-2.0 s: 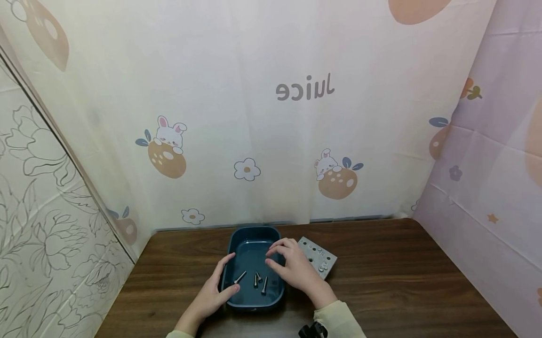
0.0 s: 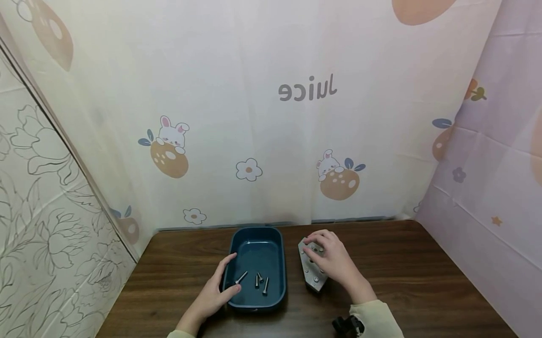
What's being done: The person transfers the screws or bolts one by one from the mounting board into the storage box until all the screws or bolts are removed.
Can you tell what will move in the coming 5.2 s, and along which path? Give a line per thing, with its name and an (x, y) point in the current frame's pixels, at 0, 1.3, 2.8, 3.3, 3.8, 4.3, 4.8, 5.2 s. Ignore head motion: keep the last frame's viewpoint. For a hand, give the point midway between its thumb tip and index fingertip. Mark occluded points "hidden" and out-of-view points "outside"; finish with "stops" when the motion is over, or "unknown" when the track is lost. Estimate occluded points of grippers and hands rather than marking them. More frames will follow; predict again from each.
right hand: (313, 249) (334, 258) (329, 270) stops

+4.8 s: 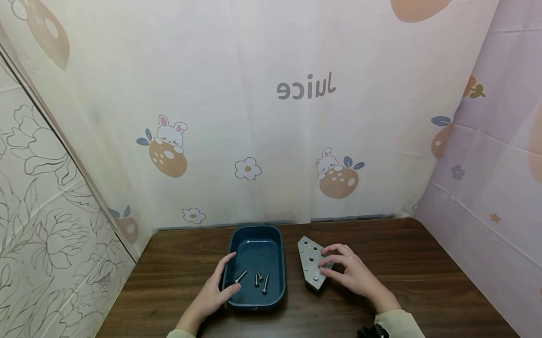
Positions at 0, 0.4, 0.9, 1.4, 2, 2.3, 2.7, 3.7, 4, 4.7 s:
short silver hex bolt: (322, 268) (322, 267) (322, 265) (321, 264) (321, 263) (321, 263) (320, 262) (308, 256) (303, 254) (292, 252)
right hand: (330, 272) (330, 271) (330, 270) (330, 269) (330, 269) (330, 267) (328, 265) (317, 259) (312, 258) (301, 256)

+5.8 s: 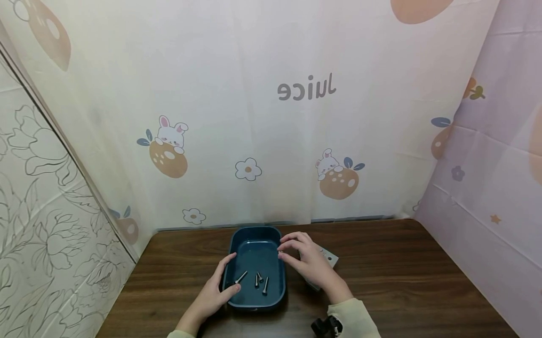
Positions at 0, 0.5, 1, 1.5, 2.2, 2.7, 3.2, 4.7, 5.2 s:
short silver hex bolt: (279, 252) (275, 253) (273, 256) (271, 259) (267, 264) (265, 266) (265, 268) (265, 260) (265, 260)
right hand: (287, 255) (283, 256) (281, 259) (280, 261) (274, 268) (274, 270) (273, 272) (275, 271) (278, 269)

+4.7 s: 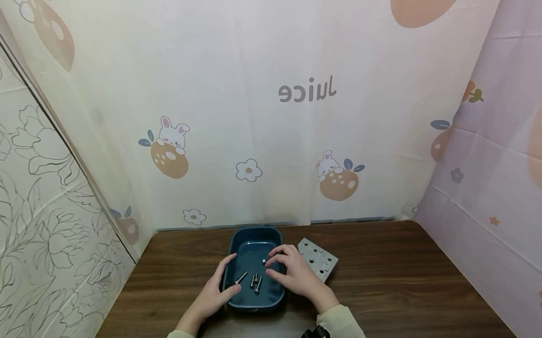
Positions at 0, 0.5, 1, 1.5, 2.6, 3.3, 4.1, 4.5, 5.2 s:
right hand: (275, 272) (278, 269) (282, 265) (287, 262) (299, 262) (305, 264) (318, 271) (322, 275) (323, 277)

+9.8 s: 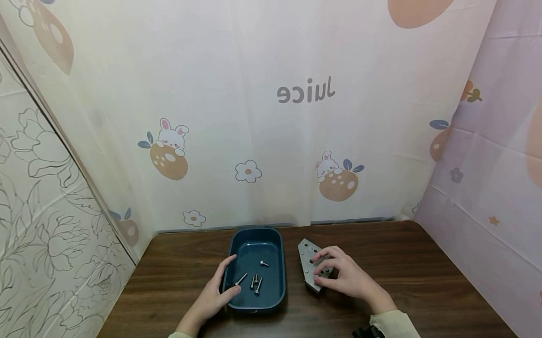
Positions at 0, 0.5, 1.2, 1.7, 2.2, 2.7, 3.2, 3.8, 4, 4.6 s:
silver hex bolt: (316, 277) (316, 276) (316, 274) (316, 272) (314, 270) (311, 268) (307, 268) (300, 266) (298, 266) (292, 264)
right hand: (325, 281) (325, 280) (325, 276) (326, 274) (324, 271) (320, 271) (317, 268) (311, 266) (308, 266) (302, 265)

